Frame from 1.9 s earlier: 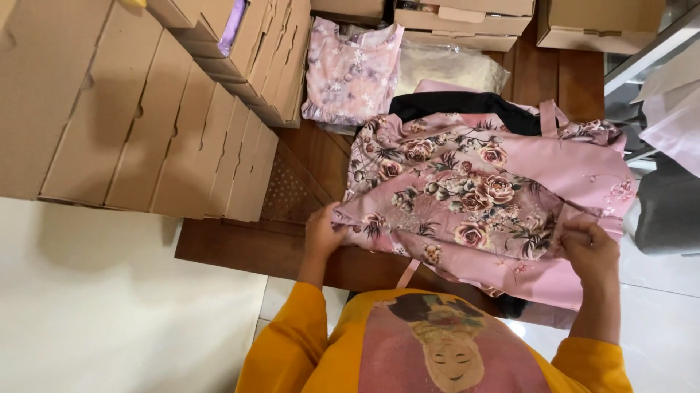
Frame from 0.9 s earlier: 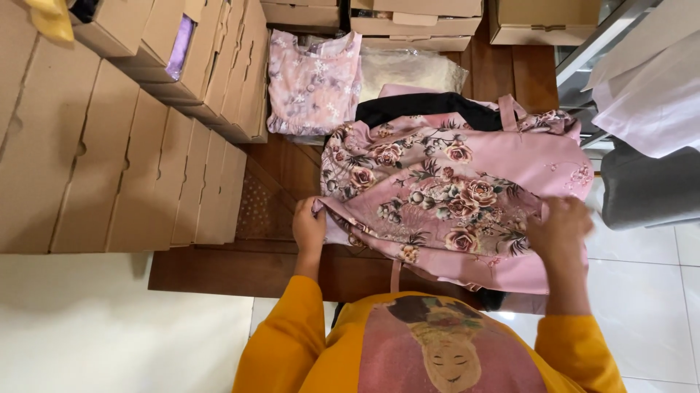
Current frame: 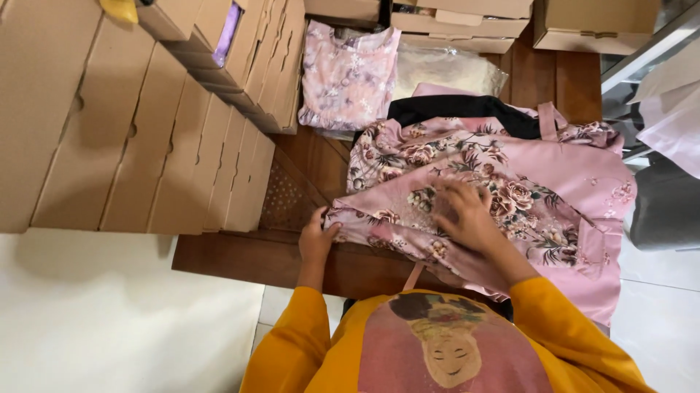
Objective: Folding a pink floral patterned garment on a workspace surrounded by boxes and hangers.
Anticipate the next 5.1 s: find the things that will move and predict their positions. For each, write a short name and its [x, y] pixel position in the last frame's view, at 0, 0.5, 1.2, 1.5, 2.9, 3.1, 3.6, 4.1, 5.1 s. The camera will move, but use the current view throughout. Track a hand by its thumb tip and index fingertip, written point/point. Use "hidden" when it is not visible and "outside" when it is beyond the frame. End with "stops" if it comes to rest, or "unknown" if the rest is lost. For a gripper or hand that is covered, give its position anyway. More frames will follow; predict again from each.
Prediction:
pink dress with rose print: [481, 200] [494, 208] [529, 209] [527, 205] [521, 212] [515, 216] [532, 231] [521, 242] [512, 235]
left hand: [342, 225]/[326, 207] [411, 240]/[422, 227] [560, 255]/[575, 249] [590, 249]/[610, 238] [533, 194]/[540, 201] [531, 204]/[540, 206] [553, 205]/[567, 203] [523, 231]/[524, 242] [548, 282]/[552, 259]
right hand: [436, 217]/[438, 190] [548, 243]/[563, 229] [621, 290]/[642, 268] [640, 261]/[650, 241] [698, 279]/outside [636, 249]/[639, 231] [620, 239]/[624, 224] [649, 314]/[653, 299] [633, 276]/[635, 272]

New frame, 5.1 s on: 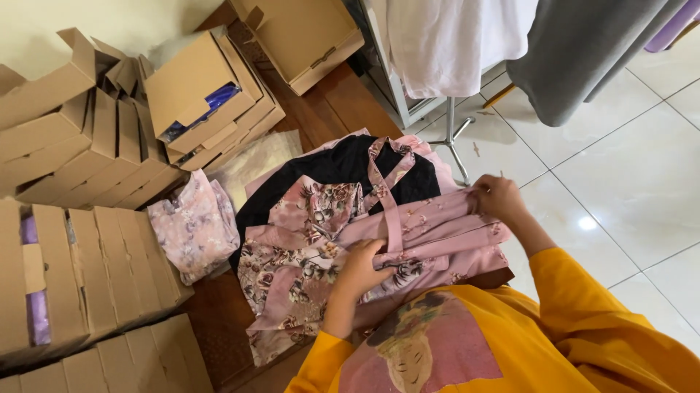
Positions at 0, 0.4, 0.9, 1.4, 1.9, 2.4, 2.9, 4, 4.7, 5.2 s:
pink dress with rose print: [361, 251] [362, 250] [368, 251] [371, 254] [374, 256] [356, 267] [337, 280] [323, 284] [322, 276] [302, 282]
left hand: [397, 272]/[392, 248] [401, 267]/[397, 254] [402, 253]/[394, 248] [384, 254]/[381, 253] [382, 259]/[371, 256] [366, 278]/[358, 266] [340, 301]/[342, 290] [223, 281]/[237, 272] [264, 312]/[249, 295] [235, 289]/[228, 270]
right hand: [475, 190]/[478, 184] [504, 206]/[502, 196] [491, 215]/[481, 202] [489, 239]/[490, 230] [475, 199]/[482, 208] [384, 271]/[376, 259] [332, 211]/[322, 212] [325, 255]/[324, 243] [292, 332]/[278, 307] [297, 327]/[292, 311]

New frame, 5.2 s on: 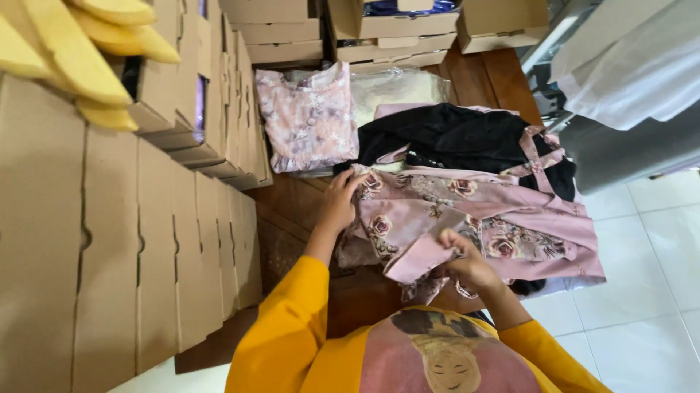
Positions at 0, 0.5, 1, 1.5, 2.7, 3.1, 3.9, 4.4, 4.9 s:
pink dress with rose print: [465, 226] [469, 223] [477, 226] [497, 227] [502, 239] [511, 231] [488, 238] [494, 228] [491, 221]
left hand: [352, 201]/[363, 178] [370, 194]/[375, 172] [415, 227]/[414, 214] [479, 220]/[487, 188] [518, 231]/[519, 190] [564, 221]/[559, 207] [565, 222]/[565, 210] [601, 244]/[607, 214] [589, 244]/[596, 214]
right hand: [442, 265]/[446, 248] [585, 230]/[587, 226] [602, 244]/[614, 252] [590, 254]/[608, 257] [634, 237]/[649, 227] [583, 215]/[580, 207] [592, 266]/[598, 271] [586, 240]/[563, 250] [599, 230]/[575, 235]

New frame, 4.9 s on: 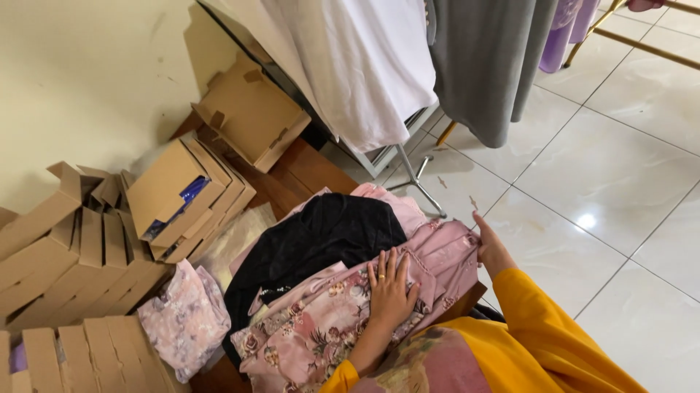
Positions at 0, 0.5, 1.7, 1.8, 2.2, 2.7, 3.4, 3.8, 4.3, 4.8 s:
pink dress with rose print: [361, 303] [380, 286] [360, 263] [352, 278] [361, 301] [346, 319] [341, 326] [337, 323] [339, 323] [329, 325]
left hand: [417, 284]/[404, 254] [413, 281]/[399, 252] [281, 280]/[316, 257] [273, 302]/[307, 277] [307, 332]/[297, 336] [298, 359]/[301, 352] [284, 377]/[280, 367] [289, 384]/[271, 368] [285, 384]/[256, 382] outside
right hand: [474, 215]/[465, 231] [519, 161]/[507, 163] [462, 231]/[461, 207] [453, 233]/[448, 212] [429, 277]/[408, 260] [328, 372]/[298, 347] [276, 358]/[266, 330] [271, 337]/[277, 330] [284, 324]/[286, 312] [274, 335]/[275, 322]

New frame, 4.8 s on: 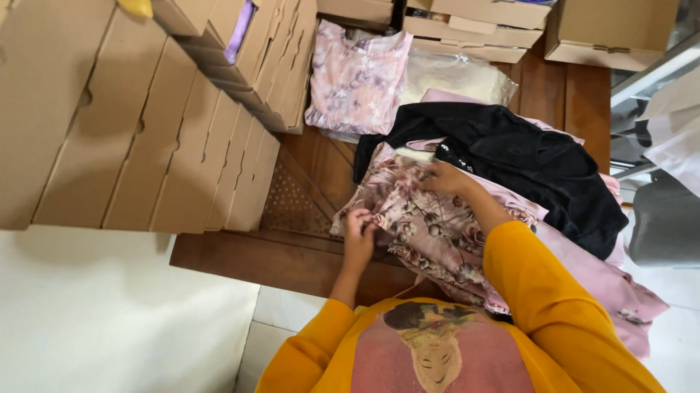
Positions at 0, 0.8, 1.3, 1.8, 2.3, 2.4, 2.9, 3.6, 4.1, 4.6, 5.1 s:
pink dress with rose print: [481, 240] [487, 245] [493, 252] [504, 257] [515, 250] [521, 253] [545, 272] [545, 264] [525, 270] [499, 258] [480, 249]
left hand: [373, 225]/[366, 211] [376, 237]/[360, 231] [380, 228]/[367, 213] [383, 226]/[361, 206] [510, 266]/[522, 225] [526, 275]/[551, 237] [620, 329]/[619, 294] [694, 313]/outside [625, 342]/[638, 318] [502, 234]/[510, 242] [493, 244]/[495, 220]
right hand: [420, 187]/[424, 177] [395, 234]/[400, 206] [413, 254]/[407, 239] [437, 279]/[422, 261] [574, 306]/[581, 294] [635, 324]/[650, 318] [657, 374]/[676, 360] [644, 377]/[646, 367] [655, 329]/[632, 330] [529, 289]/[538, 262] [485, 283]/[502, 241]

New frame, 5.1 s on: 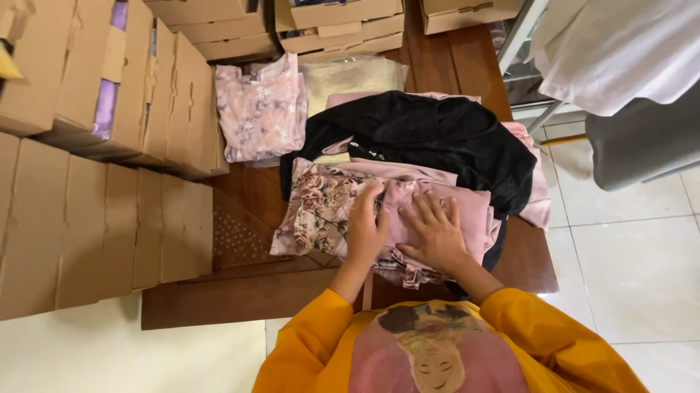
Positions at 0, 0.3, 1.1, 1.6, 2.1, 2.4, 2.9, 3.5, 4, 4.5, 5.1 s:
pink dress with rose print: [383, 218] [375, 216] [325, 217] [315, 213] [317, 213] [310, 215] [310, 204] [321, 217] [321, 217] [321, 217] [311, 211]
left hand: [391, 210]/[385, 187] [398, 231]/[396, 204] [337, 264]/[348, 254] [323, 256]/[336, 250] [317, 217]/[292, 199] [311, 219]/[286, 204] [267, 224]/[291, 214] [302, 248]/[291, 239] [281, 225]/[273, 222] [266, 213]/[264, 212] [327, 194]/[321, 179]
right hand: [398, 247]/[401, 204] [418, 233]/[423, 202] [331, 236]/[323, 210] [330, 249]/[314, 216] [352, 220]/[361, 198] [330, 216]/[332, 198] [324, 265]/[298, 245] [343, 190]/[352, 178] [331, 183]/[334, 181] [343, 189]/[343, 182] [364, 196]/[369, 189]

